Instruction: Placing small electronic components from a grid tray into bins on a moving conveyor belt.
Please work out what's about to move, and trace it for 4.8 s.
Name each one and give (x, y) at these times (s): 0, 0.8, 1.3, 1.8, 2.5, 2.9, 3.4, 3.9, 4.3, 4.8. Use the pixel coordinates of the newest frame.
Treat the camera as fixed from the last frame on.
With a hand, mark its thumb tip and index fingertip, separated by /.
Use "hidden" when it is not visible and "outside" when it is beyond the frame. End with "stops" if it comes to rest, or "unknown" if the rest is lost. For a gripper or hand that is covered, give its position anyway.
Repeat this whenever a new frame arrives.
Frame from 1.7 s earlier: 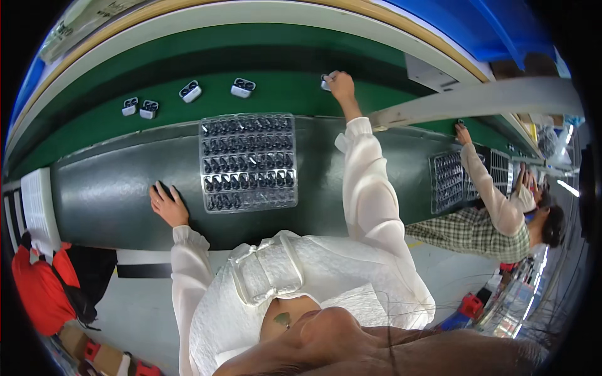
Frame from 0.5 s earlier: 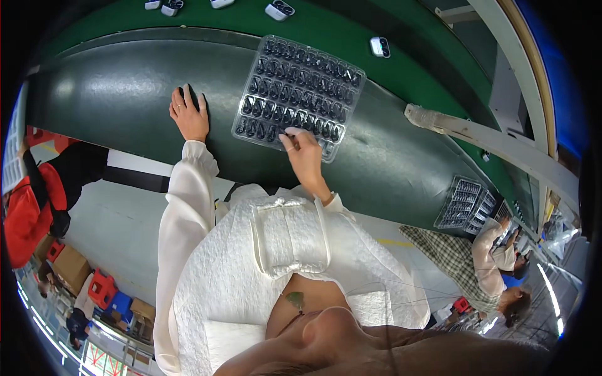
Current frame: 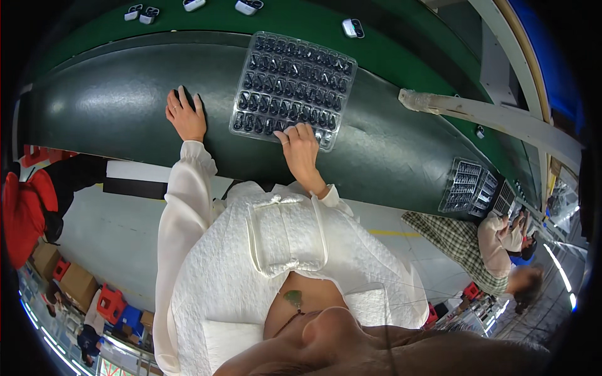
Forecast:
right hand: (278, 133)/(288, 135) (294, 122)/(298, 123) (298, 120)/(303, 122) (349, 99)/(351, 102) (411, 62)/(410, 62) (394, 53)/(400, 55) (356, 73)/(354, 70) (290, 133)/(296, 131) (290, 132)/(300, 135) (408, 67)/(409, 70)

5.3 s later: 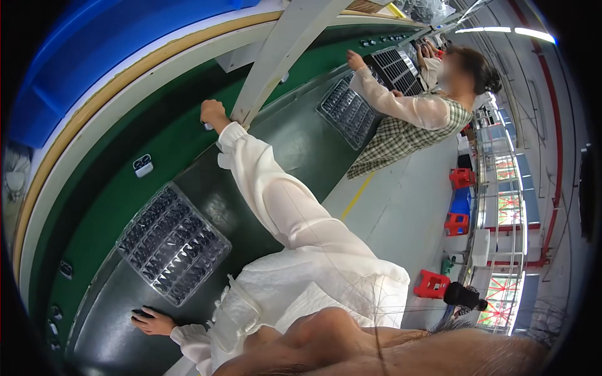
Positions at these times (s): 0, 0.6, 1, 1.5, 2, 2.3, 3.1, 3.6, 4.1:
left hand: (143, 307)/(131, 312) (143, 308)/(130, 313) (145, 306)/(134, 311) (145, 298)/(134, 303) (142, 301)/(131, 307) (151, 296)/(139, 298) (229, 250)/(209, 233) (213, 265)/(193, 254) (220, 262)/(200, 248)
right hand: (204, 117)/(205, 114) (186, 125)/(189, 123) (181, 158)/(181, 157) (210, 257)/(211, 252) (205, 258)/(210, 255) (205, 259)/(211, 255) (216, 103)/(219, 101) (207, 106)/(211, 107) (194, 180)/(195, 178)

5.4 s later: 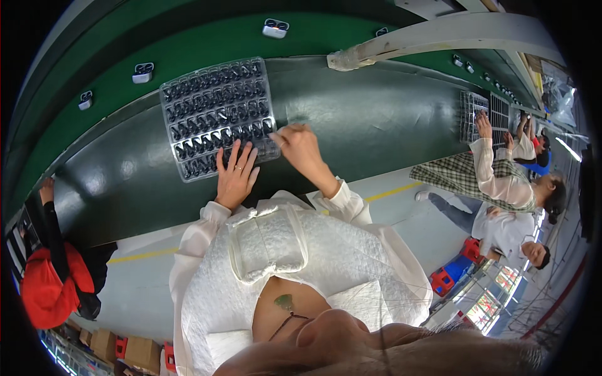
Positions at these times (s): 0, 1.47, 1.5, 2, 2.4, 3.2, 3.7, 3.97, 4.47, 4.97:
black earbud: hidden (322, 33) (321, 33) (300, 32) (301, 17) (284, 139) (284, 139) (287, 141) hidden hidden
left hand: (257, 167)/(254, 148) (189, 163)/(177, 150) (189, 162)/(178, 148) (285, 63)/(282, 42) (287, 60)/(288, 41) (219, 142)/(214, 124) (249, 153)/(248, 133) (255, 158)/(255, 137) (213, 141)/(204, 120) (180, 148)/(164, 140)
right hand: (274, 135)/(283, 138) (317, 30)/(327, 33) (316, 30)/(326, 33) (299, 30)/(309, 33) (303, 15)/(307, 18) (279, 136)/(285, 135) (279, 133)/(286, 134) (281, 136)/(286, 135) (317, 79)/(320, 82) (415, 33)/(422, 31)

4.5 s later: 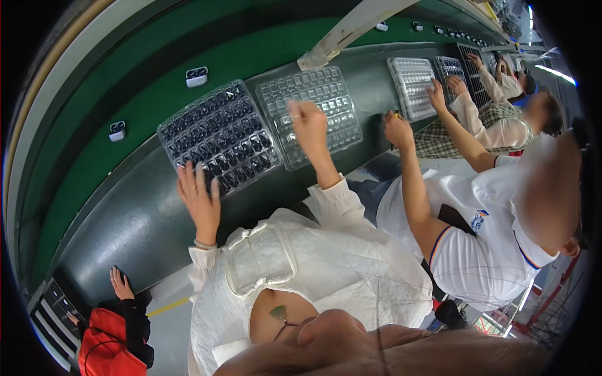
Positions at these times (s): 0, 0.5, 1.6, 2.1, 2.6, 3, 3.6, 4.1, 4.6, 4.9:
clear plastic grid tray: (315, 113) (315, 113) (315, 113) (315, 113) (315, 113) (315, 113) (323, 145) (230, 135) (233, 136) (234, 133)
left hand: (213, 179)/(201, 163) (185, 189)/(169, 185) (215, 174)/(203, 161) (260, 181)/(259, 165) (288, 180)/(288, 161) (319, 168)/(289, 143) (249, 157)/(200, 121) (193, 185)/(186, 173) (222, 186)/(204, 182) (219, 184)/(205, 180)
right hand: (291, 104)/(294, 104) (377, 25)/(383, 20) (357, 73)/(357, 72) (273, 157)/(281, 151) (331, 123)/(339, 119) (354, 115)/(356, 115) (384, 113)/(380, 105) (288, 84)/(305, 65) (273, 105)/(285, 91) (270, 105)/(280, 91)

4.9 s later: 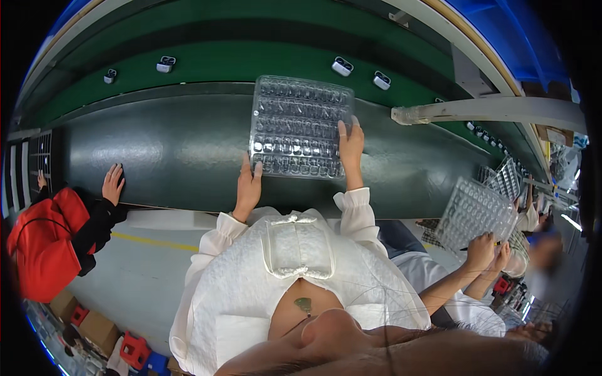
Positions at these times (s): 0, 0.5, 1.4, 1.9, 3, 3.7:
black earbud: hidden (366, 74) (273, 78) (264, 87) hidden hidden
left hand: (261, 163)/(248, 153) (238, 163)/(227, 154) (233, 141)/(228, 134) (231, 139)/(229, 130) (225, 139)/(220, 130) (230, 136)/(225, 127)
right hand: (340, 123)/(352, 116) (368, 72)/(372, 70) (278, 81)/(274, 76) (265, 87)/(265, 86) (378, 79)/(379, 81) (276, 88)/(272, 86)

